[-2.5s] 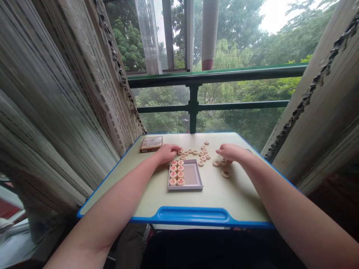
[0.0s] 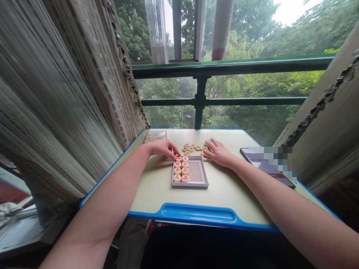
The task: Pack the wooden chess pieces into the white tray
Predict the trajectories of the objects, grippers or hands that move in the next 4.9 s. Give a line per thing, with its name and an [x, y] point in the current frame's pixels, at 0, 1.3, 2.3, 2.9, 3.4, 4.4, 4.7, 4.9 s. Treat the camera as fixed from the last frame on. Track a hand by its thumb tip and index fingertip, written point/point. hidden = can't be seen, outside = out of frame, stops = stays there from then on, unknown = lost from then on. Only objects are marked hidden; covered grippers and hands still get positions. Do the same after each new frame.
left hand: [177, 160]/[180, 156] [180, 147]/[182, 147] [183, 139]/[187, 145] [183, 140]/[186, 148] [184, 140]/[186, 148] [183, 142]/[186, 147] [179, 139]/[184, 145] [174, 136]/[178, 140]
right hand: [203, 150]/[205, 142] [204, 147]/[204, 142] [206, 145]/[204, 143] [208, 144]/[204, 146] [208, 144]/[204, 144] [215, 146]/[208, 143] [223, 151]/[216, 145] [223, 150]/[216, 146]

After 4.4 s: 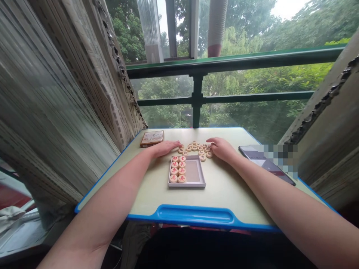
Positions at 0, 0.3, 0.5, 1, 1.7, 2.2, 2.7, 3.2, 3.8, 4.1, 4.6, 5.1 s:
left hand: [180, 142]/[184, 147] [176, 139]/[181, 145] [171, 136]/[175, 140] [183, 148]/[183, 148] [176, 152]/[184, 148] [182, 153]/[184, 149] [183, 151]/[184, 149] [182, 150]/[183, 149] [182, 150]/[182, 149] [182, 151]/[183, 149] [181, 147]/[182, 145] [183, 151]/[182, 149]
right hand: [213, 145]/[206, 143] [221, 150]/[214, 144] [222, 149]/[214, 146] [212, 151]/[205, 150] [208, 147]/[199, 147] [198, 151]/[187, 152] [198, 151]/[189, 155] [203, 154]/[195, 153] [200, 154]/[194, 155] [202, 153]/[198, 153] [214, 146]/[211, 144] [223, 148]/[215, 146]

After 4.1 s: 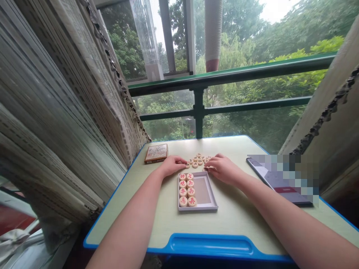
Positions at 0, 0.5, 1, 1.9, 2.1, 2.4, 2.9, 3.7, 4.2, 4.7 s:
round wooden chess piece: hidden hidden hidden hidden [187, 164] [187, 164] [188, 164] [191, 158] [204, 173] [204, 177]
left hand: [188, 166]/[188, 163] [186, 161]/[187, 159] [189, 166]/[187, 163] [189, 169]/[188, 164] [189, 169]/[188, 164] [189, 169]/[186, 164] [189, 169]/[186, 164] [193, 163]/[190, 159] [206, 177]/[203, 173] [208, 181]/[204, 178]
right hand: [209, 167]/[204, 167] [221, 159]/[216, 156] [229, 160]/[221, 158] [225, 161]/[223, 163] [225, 161]/[223, 162] [222, 166]/[220, 167] [218, 165]/[211, 160] [215, 162]/[209, 160] [216, 165]/[210, 166] [210, 169]/[204, 169]

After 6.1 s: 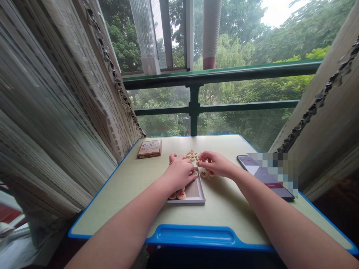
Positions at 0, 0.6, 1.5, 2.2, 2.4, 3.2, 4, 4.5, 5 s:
round wooden chess piece: [199, 163] [198, 165] [196, 157] [192, 164] [192, 161] [193, 164] [195, 170] stops
left hand: [197, 176]/[194, 175] [196, 174]/[194, 176] [195, 159]/[194, 157] [193, 167]/[192, 162] [192, 165]/[193, 159] [194, 168]/[194, 162] [193, 173]/[195, 167] [194, 173]/[195, 170] [182, 156]/[188, 153]
right hand: [199, 163]/[200, 163] [199, 164]/[198, 164] [197, 160]/[197, 162] [200, 159]/[198, 162] [199, 162]/[197, 165] [196, 167]/[196, 166] [202, 158]/[202, 163] [203, 157]/[204, 161] [203, 158]/[201, 151]

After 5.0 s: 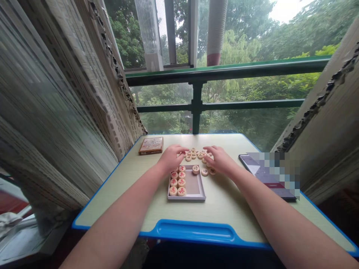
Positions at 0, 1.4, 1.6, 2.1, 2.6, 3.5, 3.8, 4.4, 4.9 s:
left hand: [183, 154]/[190, 151] [191, 157]/[188, 162] [190, 157]/[188, 162] [187, 155]/[185, 161] [187, 154]/[181, 163] [172, 149]/[172, 154] [173, 150]/[172, 154] [175, 153]/[174, 154] [176, 154]/[175, 154]
right hand: [204, 157]/[203, 149] [204, 160]/[198, 160] [208, 158]/[201, 157] [214, 154]/[208, 154] [209, 156]/[202, 157] [215, 152]/[210, 152] [215, 152]/[210, 152] [215, 149]/[212, 150] [210, 153]/[207, 153]

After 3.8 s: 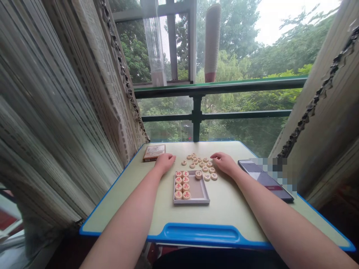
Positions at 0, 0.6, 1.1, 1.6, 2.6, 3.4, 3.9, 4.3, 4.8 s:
left hand: [176, 157]/[175, 161] [177, 159]/[177, 160] [179, 161]/[177, 161] [179, 162]/[177, 161] [179, 162]/[178, 161] [181, 159]/[180, 154] [184, 154]/[185, 153] [187, 153]/[188, 151] [184, 156]/[187, 156]
right hand: [215, 158]/[210, 158] [215, 155]/[212, 156] [211, 159]/[207, 159] [207, 163]/[211, 166] [212, 164]/[209, 163] [198, 159]/[196, 157] [202, 157]/[199, 155] [197, 162]/[194, 160] [197, 161]/[195, 160]

